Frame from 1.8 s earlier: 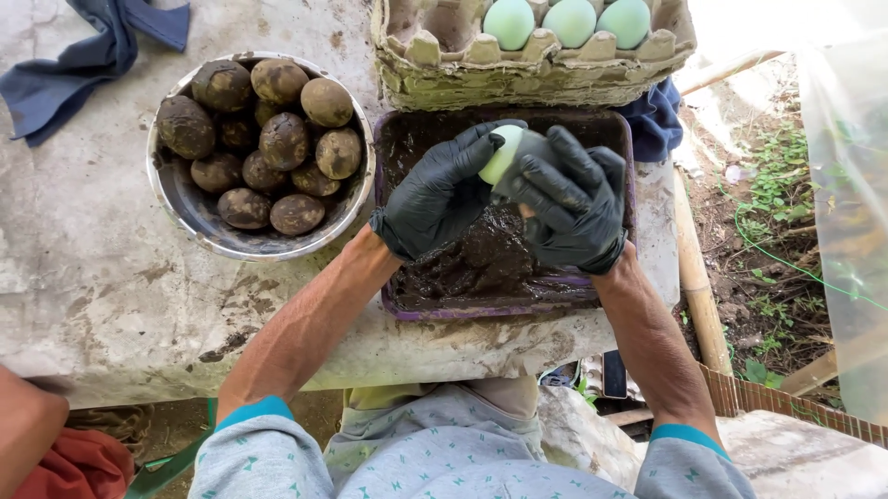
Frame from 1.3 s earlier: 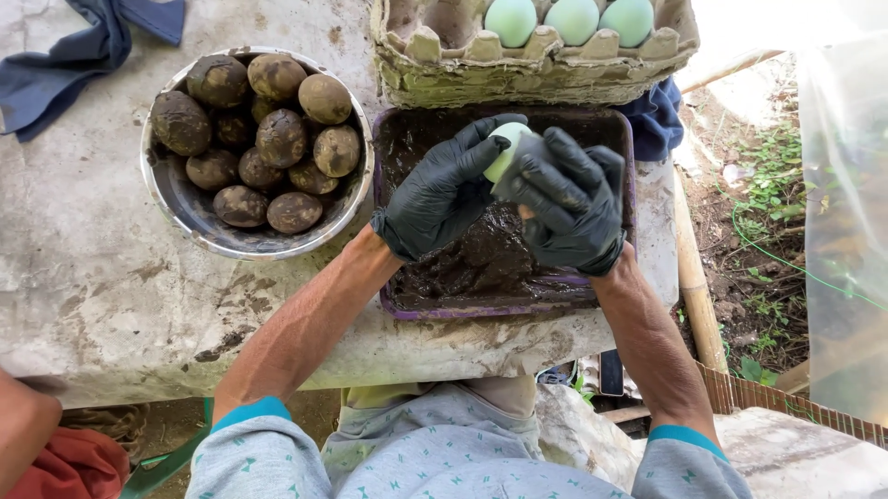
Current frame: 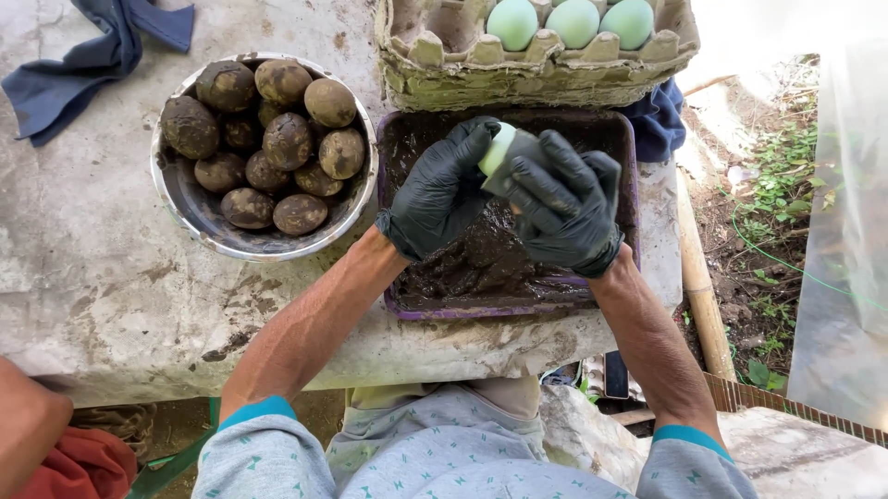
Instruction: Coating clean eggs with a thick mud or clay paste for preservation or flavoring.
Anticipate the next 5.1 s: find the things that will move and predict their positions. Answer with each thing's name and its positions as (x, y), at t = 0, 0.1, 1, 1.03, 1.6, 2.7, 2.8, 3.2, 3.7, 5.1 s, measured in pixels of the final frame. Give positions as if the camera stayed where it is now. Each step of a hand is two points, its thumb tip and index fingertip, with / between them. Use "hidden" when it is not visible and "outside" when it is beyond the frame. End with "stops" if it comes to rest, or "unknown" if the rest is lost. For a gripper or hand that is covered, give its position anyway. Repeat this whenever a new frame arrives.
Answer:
pale green egg: (499, 150) (502, 147) (507, 156) (509, 156) (509, 168) (509, 153) stops
gray sandpaper piece: (509, 162) (498, 179) (529, 157) (521, 164) (533, 154) (519, 165) (519, 166) (526, 160) (522, 165) (512, 169)
left hand: (490, 131)/(505, 122) (490, 129)/(507, 122) (506, 132)/(525, 115) (504, 133)/(524, 117) (514, 143)/(533, 132) (509, 134)/(532, 120) (505, 132)/(527, 116) (498, 128)/(520, 114) (502, 134)/(522, 114) (499, 134)/(514, 114)
right hand: (547, 200)/(517, 173) (579, 173)/(542, 157) (523, 218)/(509, 177) (522, 220)/(505, 184) (530, 214)/(515, 166) (522, 214)/(507, 180) (522, 212)/(505, 181) (513, 211)/(496, 182) (520, 222)/(505, 183) (520, 218)/(500, 182)

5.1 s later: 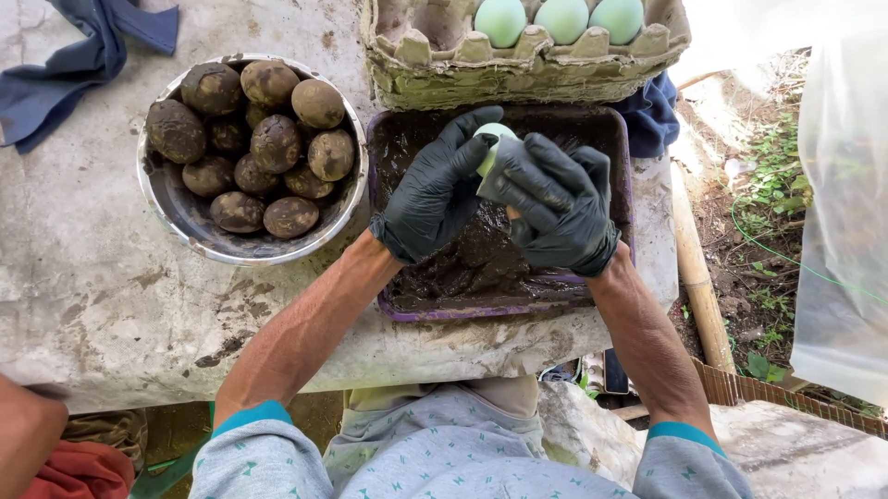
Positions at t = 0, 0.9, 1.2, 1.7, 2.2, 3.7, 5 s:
pale green egg: (495, 148) (500, 157) (496, 153) (494, 173) (492, 162) (493, 144) (493, 150)
gray sandpaper piece: (502, 169) (525, 150) (519, 156) (512, 160) (514, 163) (501, 169) (520, 147)
left hand: (487, 134)/(502, 114) (498, 134)/(517, 111) (491, 136)/(508, 120) (500, 144)/(520, 127) (494, 134)/(518, 122) (482, 128)/(503, 114) (483, 131)/(507, 112)
right hand: (512, 219)/(490, 182) (524, 210)/(506, 168) (518, 213)/(501, 174) (518, 212)/(497, 169) (518, 215)/(498, 175) (517, 213)/(498, 176) (521, 204)/(501, 168)

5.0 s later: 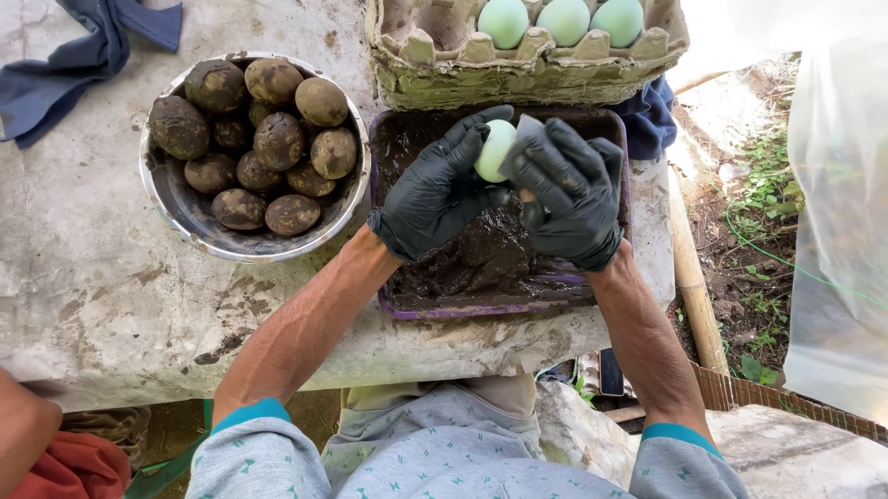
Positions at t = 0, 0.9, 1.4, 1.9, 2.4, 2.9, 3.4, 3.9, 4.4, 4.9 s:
gray sandpaper piece: (522, 147) (497, 170) (519, 154) (516, 159) (509, 167) (529, 146) (505, 166) (516, 154) (511, 159) (504, 163)
left hand: (486, 131)/(509, 112) (496, 138)/(522, 123) (502, 142)/(526, 125) (499, 142)/(521, 119) (496, 138)/(521, 122) (493, 136)/(513, 119) (490, 128)/(513, 107) (485, 125)/(502, 112) (486, 126)/(506, 128) (487, 124)/(509, 108)
right hand: (522, 204)/(503, 167) (510, 214)/(489, 182) (522, 214)/(503, 172) (520, 208)/(504, 170) (519, 214)/(498, 179) (523, 208)/(508, 164) (512, 214)/(495, 181) (521, 210)/(502, 177) (517, 214)/(502, 180) (513, 216)/(494, 181)

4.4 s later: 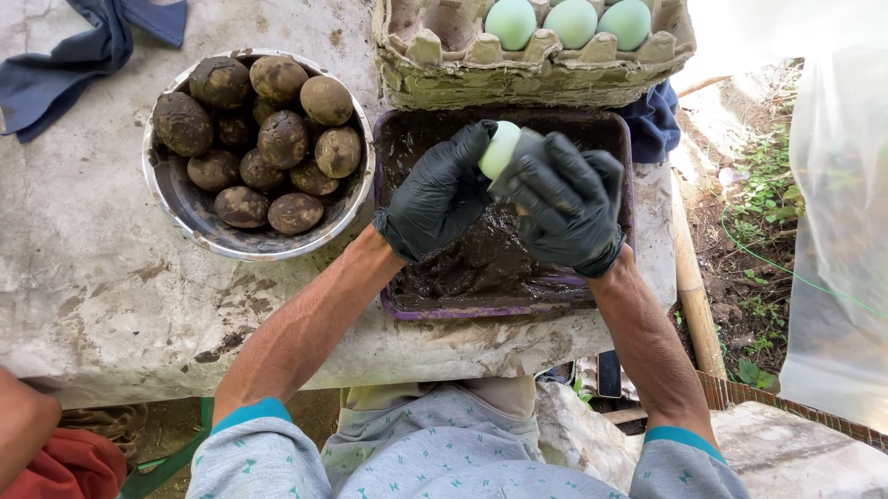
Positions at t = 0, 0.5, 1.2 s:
left hand: (492, 129)/(512, 131) (494, 127)/(516, 112) (504, 136)/(526, 128)

